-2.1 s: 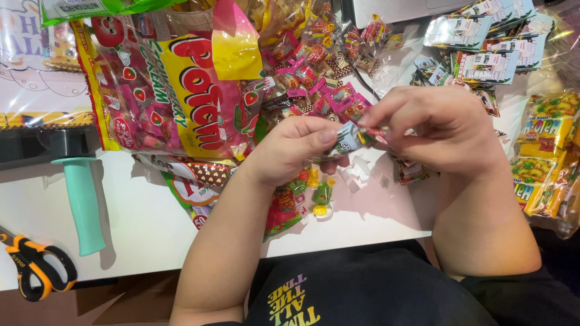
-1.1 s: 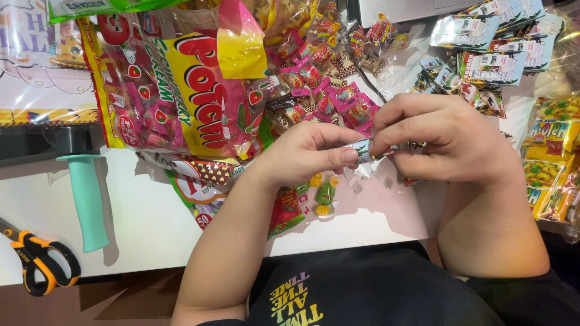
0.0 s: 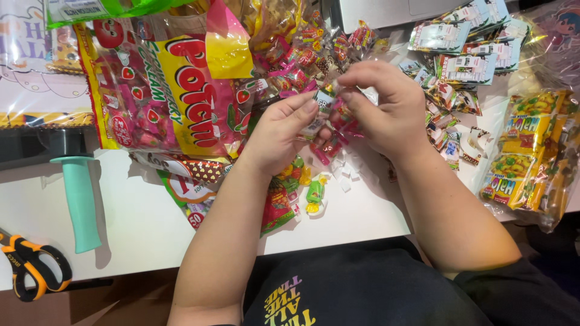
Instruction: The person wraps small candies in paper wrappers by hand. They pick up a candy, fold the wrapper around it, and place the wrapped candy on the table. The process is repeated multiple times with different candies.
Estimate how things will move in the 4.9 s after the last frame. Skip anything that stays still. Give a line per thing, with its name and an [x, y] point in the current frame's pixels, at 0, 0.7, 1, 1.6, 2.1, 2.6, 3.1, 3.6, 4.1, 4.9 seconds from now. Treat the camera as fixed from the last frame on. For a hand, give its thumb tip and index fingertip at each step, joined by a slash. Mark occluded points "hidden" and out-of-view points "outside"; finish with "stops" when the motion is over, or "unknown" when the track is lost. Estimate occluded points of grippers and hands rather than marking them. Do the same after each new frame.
light blue printed paper wrapper: [318, 112] [327, 122] [325, 127] [328, 122] [332, 124] [328, 127] [337, 123] [329, 113] [336, 112] [321, 102]
left hand: [316, 106]/[331, 99] [321, 113]/[336, 104] [323, 116]/[337, 109] [315, 128]/[335, 113] [329, 128]/[348, 119] [331, 130]/[349, 123] [336, 142]/[339, 109] [333, 124]/[327, 102] [332, 112]/[334, 103] [325, 112]/[317, 88]
right hand: [345, 89]/[342, 83] [346, 113]/[346, 109] [349, 121]/[338, 114] [344, 131]/[340, 106] [333, 141]/[334, 124] [327, 149]/[325, 142] [362, 116]/[345, 112] [350, 119]/[343, 111] [341, 110]/[338, 103] [362, 114]/[363, 112]

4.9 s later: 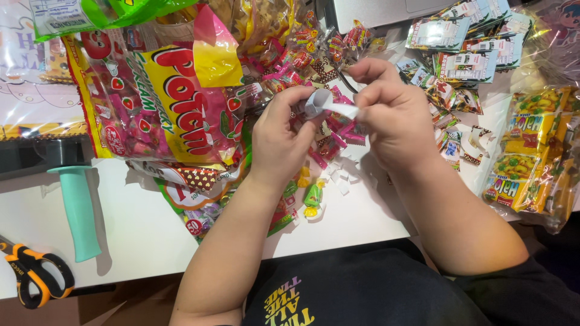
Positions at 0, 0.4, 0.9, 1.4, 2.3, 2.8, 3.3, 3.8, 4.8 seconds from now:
light blue printed paper wrapper: [315, 105] [321, 106] [322, 115] [319, 114] [327, 115] [325, 121] [329, 130] [332, 135] [311, 91]
left hand: [320, 115]/[310, 91] [308, 112]/[329, 111] [307, 120]/[330, 92] [305, 114]/[320, 85] [325, 118]/[322, 95] [321, 114]/[319, 101] [323, 119]/[322, 112] [324, 114]/[320, 119] [288, 94]/[294, 104]
right hand: [357, 118]/[358, 115] [383, 100]/[387, 65] [326, 130]/[317, 100] [323, 114]/[317, 109] [326, 115]/[324, 100] [323, 117]/[325, 104] [326, 115]/[326, 112] [324, 111]/[325, 119] [328, 107]/[330, 114]

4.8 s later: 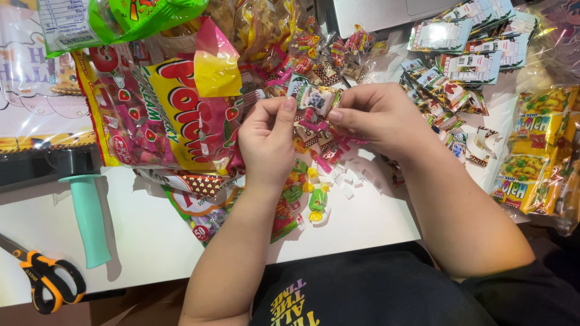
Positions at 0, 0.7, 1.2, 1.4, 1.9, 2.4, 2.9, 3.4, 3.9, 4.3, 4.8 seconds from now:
light blue printed paper wrapper: [313, 97] [313, 101] [321, 110] [312, 112] [319, 98] [312, 125] [313, 105] [318, 110] [399, 114] [384, 111] [384, 111]
light blue printed paper wrapper: hidden hidden hidden hidden hidden hidden hidden hidden hidden [432, 37] [404, 48]
left hand: [290, 101]/[296, 110] [298, 100]/[304, 108] [304, 105]/[306, 106] [289, 100]/[295, 105] [301, 104]/[305, 119] [296, 102]/[299, 106] [293, 100]/[297, 108] [299, 105]/[304, 116] [303, 106]/[308, 106] [304, 108]/[310, 109] [325, 122]/[321, 105]
right hand: [330, 112]/[332, 119] [336, 100]/[333, 106] [342, 89]/[337, 99] [329, 111]/[331, 117] [338, 98]/[341, 102] [311, 135]/[309, 112] [322, 119]/[321, 107] [325, 132]/[328, 86] [421, 114]/[423, 122] [437, 56]/[450, 11] [402, 73]/[416, 22]

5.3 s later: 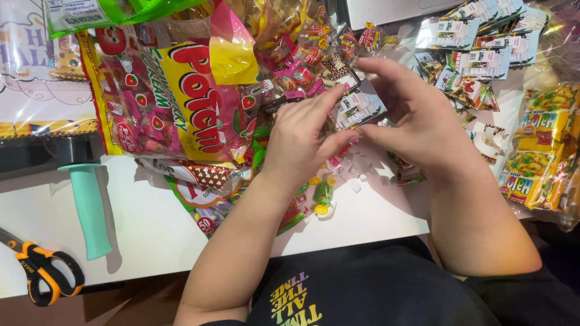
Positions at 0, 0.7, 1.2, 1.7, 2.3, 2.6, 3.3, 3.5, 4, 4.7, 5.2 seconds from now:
light blue printed paper wrapper: [357, 106] [354, 124] [339, 117] [299, 97] [293, 102] [297, 106] [345, 123] [353, 145] [355, 154] [346, 163] [341, 146]
yellow candy with red twisted ends: hidden hidden hidden hidden hidden hidden [411, 82] [401, 121] [377, 145] hidden hidden
left hand: [357, 133]/[342, 88] [353, 144]/[348, 91] [334, 139]/[343, 100] [306, 115]/[301, 80] [298, 117]/[301, 82] [313, 128]/[301, 87] [333, 142]/[351, 123] [336, 152]/[359, 146] [340, 155]/[360, 158] [337, 150]/[354, 142] [332, 128]/[353, 140]
right hand: [359, 127]/[361, 67] [352, 147]/[355, 102] [378, 144]/[377, 76] [338, 110]/[333, 91] [317, 101]/[327, 100] [324, 134]/[334, 137] [423, 83]/[444, 61] [432, 117]/[429, 109] [400, 140]/[391, 140] [384, 180]/[356, 173] [348, 153]/[368, 151]

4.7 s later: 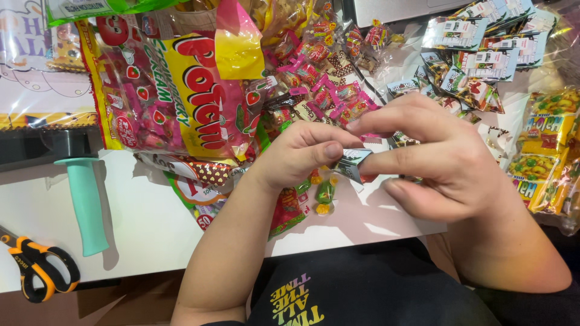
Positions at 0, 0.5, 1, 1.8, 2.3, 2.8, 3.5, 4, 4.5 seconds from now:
light blue printed paper wrapper: [351, 163] [345, 146] [350, 124] [362, 121] [367, 124] [352, 116] [352, 128] [352, 136] [358, 138]
white tape backing strip: hidden hidden hidden hidden hidden [374, 130] [385, 114] hidden hidden
left hand: [341, 149]/[358, 142] [336, 127]/[357, 140] [349, 139]/[358, 108] [363, 128]/[358, 106] [356, 124]/[363, 115] [334, 124]/[343, 98] [335, 136]/[353, 113] [352, 148]/[362, 117] [341, 139]/[360, 113]
right hand: [391, 181]/[361, 173] [352, 153]/[373, 152] [363, 122]/[363, 121] [367, 115]/[369, 108] [376, 118]/[372, 119] [393, 141]/[395, 137] [390, 155]/[391, 120] [353, 147]/[381, 134] [365, 158]/[370, 136]

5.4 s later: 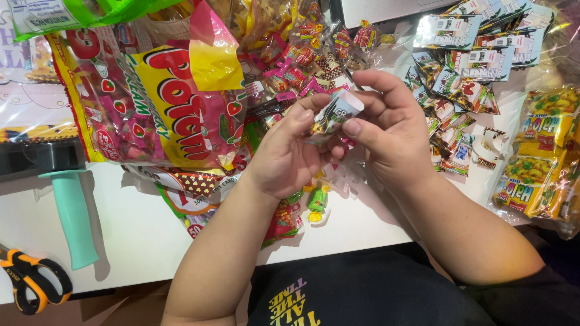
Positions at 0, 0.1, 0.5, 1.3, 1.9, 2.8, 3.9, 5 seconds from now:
light blue printed paper wrapper: [333, 116] [334, 116] [331, 124] [347, 132] [340, 131] [346, 155] [327, 126] [339, 119]
left hand: [311, 115]/[326, 102] [314, 119]/[326, 102] [317, 122]/[326, 107] [321, 133]/[331, 109] [333, 128]/[333, 120] [337, 143]/[332, 147] [312, 118]/[313, 124] [320, 124]/[313, 134]
right hand: [348, 125]/[357, 81] [348, 125]/[358, 79] [343, 128]/[355, 80] [349, 138]/[349, 115] [343, 133]/[344, 115] [345, 136]/[344, 139] [336, 133]/[341, 105] [348, 117]/[347, 100]

